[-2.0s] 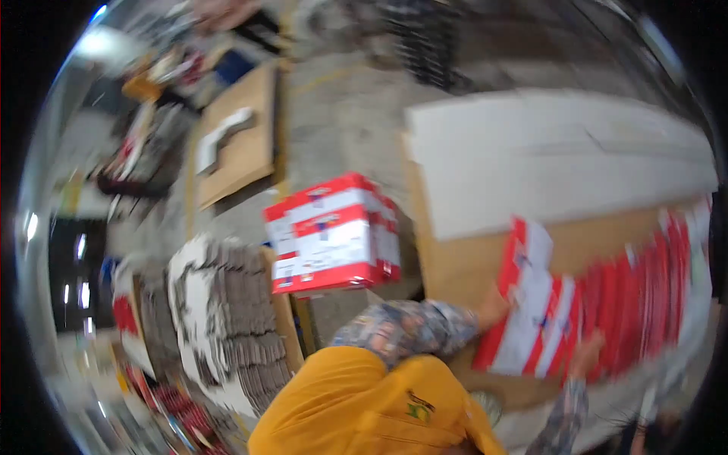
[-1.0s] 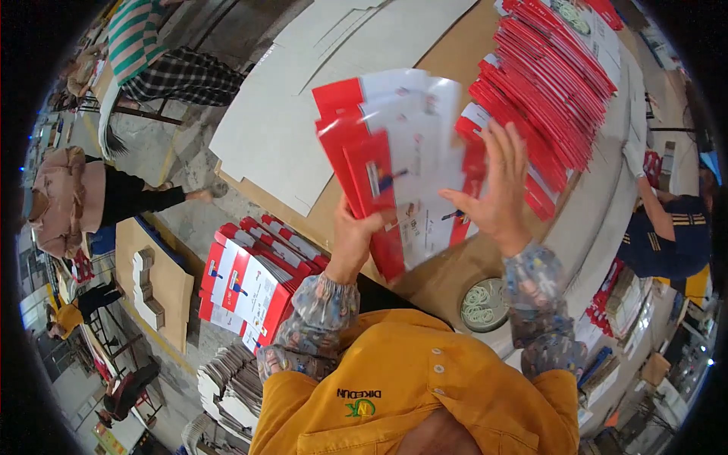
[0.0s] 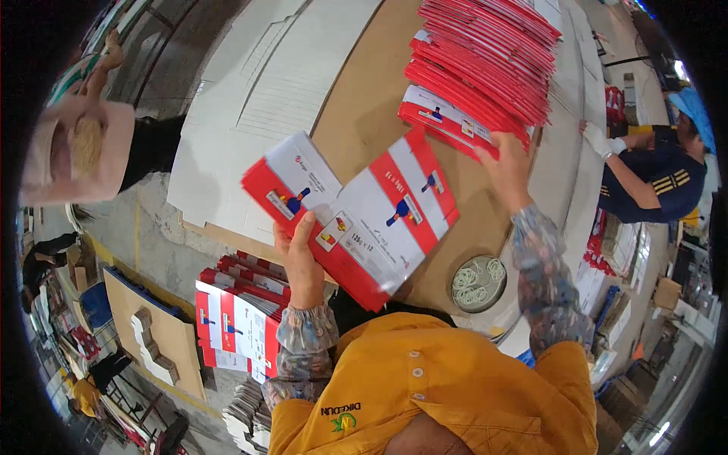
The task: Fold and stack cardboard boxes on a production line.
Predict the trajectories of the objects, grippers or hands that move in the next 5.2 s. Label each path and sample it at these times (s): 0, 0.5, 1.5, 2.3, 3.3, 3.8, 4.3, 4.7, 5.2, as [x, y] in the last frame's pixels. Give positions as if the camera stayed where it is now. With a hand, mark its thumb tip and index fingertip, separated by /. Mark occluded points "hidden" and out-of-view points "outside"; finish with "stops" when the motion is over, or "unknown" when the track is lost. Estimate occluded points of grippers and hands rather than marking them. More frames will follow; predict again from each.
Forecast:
bundle of flat red-and-white cartons: [358, 225] [380, 230] [378, 219] [373, 218] [339, 247] [327, 268] [349, 276] [348, 285] [350, 296]
left hand: [311, 214]/[296, 201] [333, 211]/[326, 209] [337, 202]/[332, 199] [369, 252]/[309, 201] [372, 223]/[338, 213] [351, 262]/[323, 236] [353, 277]/[332, 263] [343, 276]/[328, 270] [342, 281]/[328, 275]
right hand: [479, 152]/[495, 135] [474, 150]/[476, 135] [349, 245]/[348, 213] [372, 231]/[374, 187] [290, 224]/[324, 234] [349, 321]/[347, 282] [376, 322]/[357, 317] [372, 331]/[362, 326] [372, 340]/[365, 331]

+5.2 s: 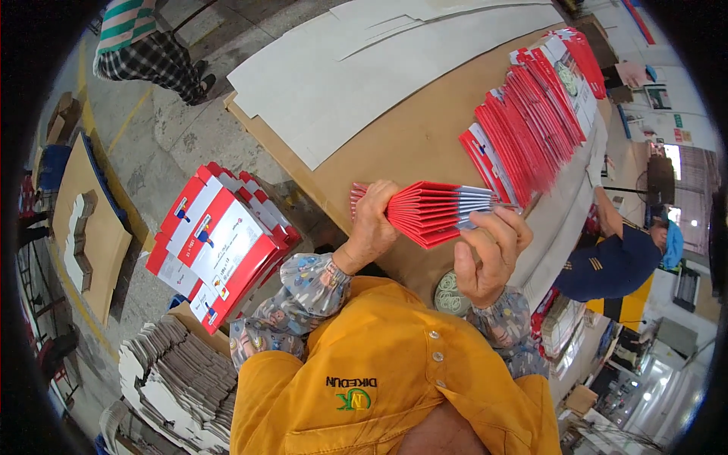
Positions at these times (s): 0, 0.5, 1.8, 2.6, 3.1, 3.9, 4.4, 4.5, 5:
bundle of flat red-and-white cartons: [441, 212] [444, 222] [420, 222] [442, 194] [449, 199] [447, 200] [435, 190] [430, 192] [443, 189]
white rubber band: hidden hidden hidden hidden hidden [470, 286] [531, 259] [532, 224] [424, 153]
left hand: [415, 209]/[408, 197] [418, 217]/[414, 199] [413, 223]/[408, 199] [433, 202]/[424, 179] [433, 192]/[421, 165] [433, 198]/[419, 171] [421, 196]/[409, 165] [423, 200]/[408, 167] [440, 213]/[429, 169]
right hand: [462, 245]/[468, 230] [458, 252]/[465, 226] [397, 269]/[426, 187] [524, 233]/[546, 214] [462, 288]/[463, 288] [473, 292]/[472, 292] [540, 268]/[537, 264] [543, 229]/[538, 225] [435, 156]/[430, 157]

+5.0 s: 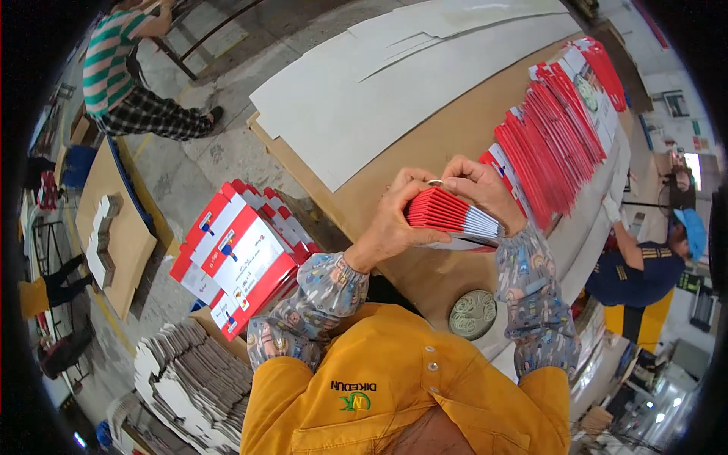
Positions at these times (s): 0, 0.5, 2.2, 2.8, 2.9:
bundle of flat red-and-white cartons: [453, 218] [454, 222] [439, 229] [302, 280] [295, 284]
white rubber band: [436, 182] [434, 179] [442, 165] [212, 240] [206, 247]
left hand: [449, 242]/[440, 198] [455, 242]/[443, 195] [417, 257]/[408, 208] [263, 314]/[254, 289] [254, 315]/[246, 292]
right hand: [447, 184]/[442, 185] [448, 162]/[443, 158] [489, 182]/[485, 167] [396, 239]/[390, 221] [380, 245]/[375, 227]

